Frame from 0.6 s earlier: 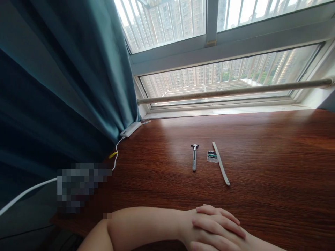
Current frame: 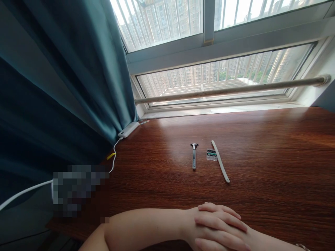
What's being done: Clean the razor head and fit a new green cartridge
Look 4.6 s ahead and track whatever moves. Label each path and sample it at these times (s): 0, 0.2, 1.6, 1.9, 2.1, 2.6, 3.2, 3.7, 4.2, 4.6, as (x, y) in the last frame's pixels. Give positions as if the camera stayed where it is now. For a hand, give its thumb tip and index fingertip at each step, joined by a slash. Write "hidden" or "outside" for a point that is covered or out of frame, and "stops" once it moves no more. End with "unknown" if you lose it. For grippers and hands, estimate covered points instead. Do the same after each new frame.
white toothbrush: (220, 162) (220, 162) (220, 162) (220, 162) (220, 162) (220, 162) (221, 161) (222, 161) (226, 161) (228, 161)
green and black razor cartridge: (194, 144) (194, 144) (194, 144) (194, 144) (194, 144) (194, 144) (194, 144) (195, 144) (199, 138) (202, 136)
left hand: (213, 219)/(217, 199) (214, 220)/(221, 201) (233, 240)/(239, 239) (231, 236)/(238, 237) (233, 240)/(240, 242) unknown
right hand: (213, 246)/(203, 247) (214, 241)/(205, 242) outside outside outside outside/(201, 227) (225, 170)/(228, 167) (225, 171)/(228, 171) (230, 167)/(229, 166) (232, 166)/(230, 162)

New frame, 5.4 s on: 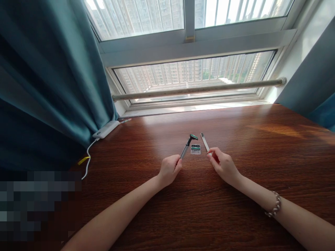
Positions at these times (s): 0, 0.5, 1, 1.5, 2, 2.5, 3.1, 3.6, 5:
gray and black razor handle: (185, 150) (193, 151) (191, 149) (183, 144) (179, 143) (183, 145) (188, 146) (191, 148) (192, 149)
green and black razor cartridge: (194, 137) (201, 137) (196, 136) (189, 133) (183, 131) (188, 135) (194, 138) (197, 140) (200, 145)
clear plastic cartridge case: (195, 149) (195, 149) (195, 149) (195, 149) (195, 149) (201, 146) stops
left hand: (180, 159)/(177, 167) (190, 164)/(187, 166) (189, 141)/(195, 154) (184, 137)/(184, 152) (179, 134)/(180, 148) (184, 137)/(182, 151) (189, 141)/(186, 155) (193, 143)/(187, 157) (195, 145)/(186, 158)
right hand: (209, 156)/(208, 155) (190, 152)/(186, 151) (195, 152)/(189, 147) (204, 142)/(201, 142) (198, 153)/(198, 135) (202, 150)/(202, 138) (202, 145)/(202, 148) (203, 145)/(200, 142) (203, 152)/(203, 126)

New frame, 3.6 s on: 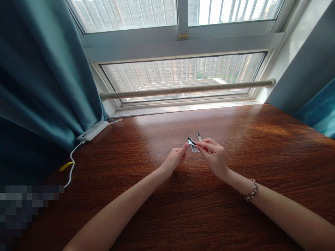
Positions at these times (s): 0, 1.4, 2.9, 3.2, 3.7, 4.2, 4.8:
gray and black razor handle: (185, 150) (186, 152) (186, 152) (185, 152) (183, 146) (179, 146) (180, 149)
green and black razor cartridge: (192, 142) (195, 146) (196, 144) (196, 145) (198, 138) (198, 139) (191, 148)
left hand: (187, 144)/(182, 159) (189, 146)/(181, 160) (188, 146)/(182, 160) (186, 146)/(182, 161) (182, 142)/(180, 156) (189, 148)/(184, 152) (190, 150)/(190, 154)
right hand: (197, 147)/(194, 143) (198, 154)/(198, 126) (199, 149)/(199, 128) (199, 150)/(198, 129) (203, 142)/(202, 126) (203, 142)/(200, 128) (193, 154)/(199, 131)

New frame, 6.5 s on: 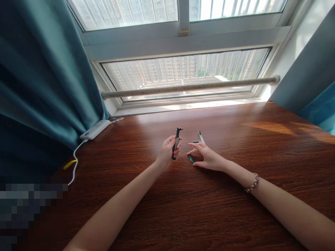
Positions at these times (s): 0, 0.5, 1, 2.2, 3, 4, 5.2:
gray and black razor handle: (176, 143) (181, 141) (185, 144) (184, 148) (184, 154) stops
white toothbrush: (205, 147) (206, 149) (214, 143) (218, 138) (210, 148) (213, 143) (213, 143)
left hand: (178, 137)/(182, 140) (184, 141)/(185, 143) (189, 146)/(191, 144) (186, 142)/(191, 146) (186, 144)/(191, 151) stops
right hand: (195, 165)/(188, 144) (207, 151)/(209, 150) (224, 153)/(216, 143) (224, 150)/(219, 140) (222, 157)/(211, 150) (221, 150)/(216, 143) (221, 150)/(215, 144)

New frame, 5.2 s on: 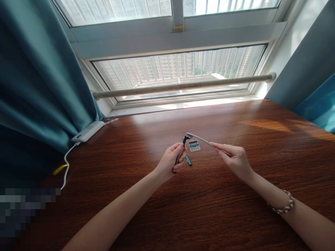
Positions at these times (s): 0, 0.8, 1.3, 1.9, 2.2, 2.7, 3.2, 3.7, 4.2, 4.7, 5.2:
gray and black razor handle: (180, 153) (180, 145) (183, 154) (184, 151) (183, 149) (180, 149) (182, 149) (182, 147) (181, 144) (181, 143) (178, 144)
left hand: (183, 144)/(186, 151) (184, 144)/(186, 146) (189, 149)/(192, 147) (186, 146)/(191, 145) (184, 144)/(190, 145) (183, 147)/(191, 145) (184, 144)/(190, 145) (184, 144)/(189, 144) (184, 145)/(185, 141) (182, 145)/(184, 141) (181, 146)/(183, 141)

